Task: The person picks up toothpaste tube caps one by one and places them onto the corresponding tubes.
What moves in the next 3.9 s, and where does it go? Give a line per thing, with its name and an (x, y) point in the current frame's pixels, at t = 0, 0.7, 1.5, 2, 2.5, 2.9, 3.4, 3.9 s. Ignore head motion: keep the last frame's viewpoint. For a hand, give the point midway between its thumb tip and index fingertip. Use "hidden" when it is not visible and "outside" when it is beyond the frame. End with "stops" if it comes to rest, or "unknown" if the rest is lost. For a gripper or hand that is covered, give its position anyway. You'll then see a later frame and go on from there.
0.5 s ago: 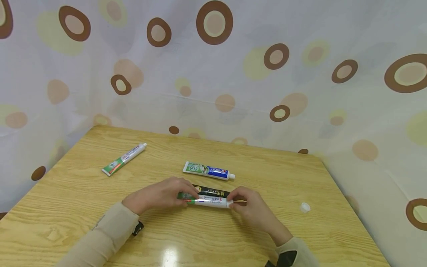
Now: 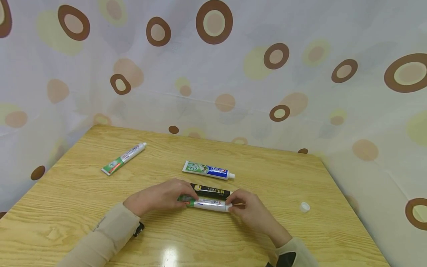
left hand: (199, 201) (199, 205) (164, 168) (141, 155) (138, 162) (131, 162) stops
right hand: (231, 204) (231, 207) (271, 183) (295, 177) (305, 184) (302, 200) (302, 206) (303, 204)

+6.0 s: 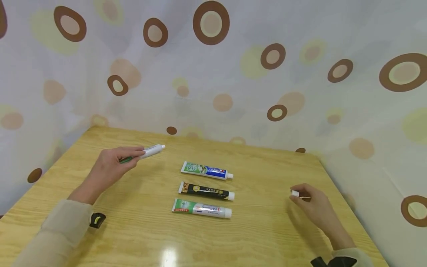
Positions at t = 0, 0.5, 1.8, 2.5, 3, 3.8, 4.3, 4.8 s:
green and silver toothpaste tube: (141, 154) (149, 157) (173, 171) (185, 177) (192, 182) (198, 187) stops
white toothpaste cap: (295, 194) (286, 191) (267, 179) (245, 181) (233, 184) (229, 188) (230, 191) (231, 188)
left hand: (150, 155) (157, 158) (177, 173) (187, 180) (195, 183) (200, 188) stops
right hand: (291, 189) (284, 186) (269, 176) (249, 180) (236, 182) (232, 185) stops

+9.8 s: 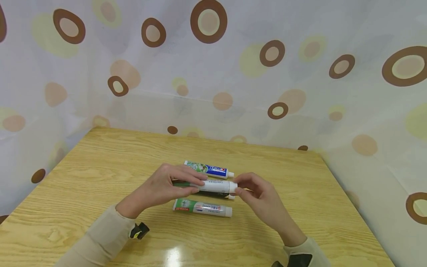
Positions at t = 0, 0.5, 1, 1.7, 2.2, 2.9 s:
green and silver toothpaste tube: (203, 185) (203, 188) (203, 190) (203, 193) (202, 197) (201, 206)
white toothpaste cap: (233, 188) (232, 190) (232, 193) (232, 196) (230, 200) (229, 210)
left hand: (206, 186) (205, 188) (205, 191) (201, 194) (197, 197) (195, 204)
right hand: (239, 184) (237, 185) (236, 186) (236, 192) (233, 196) (231, 203)

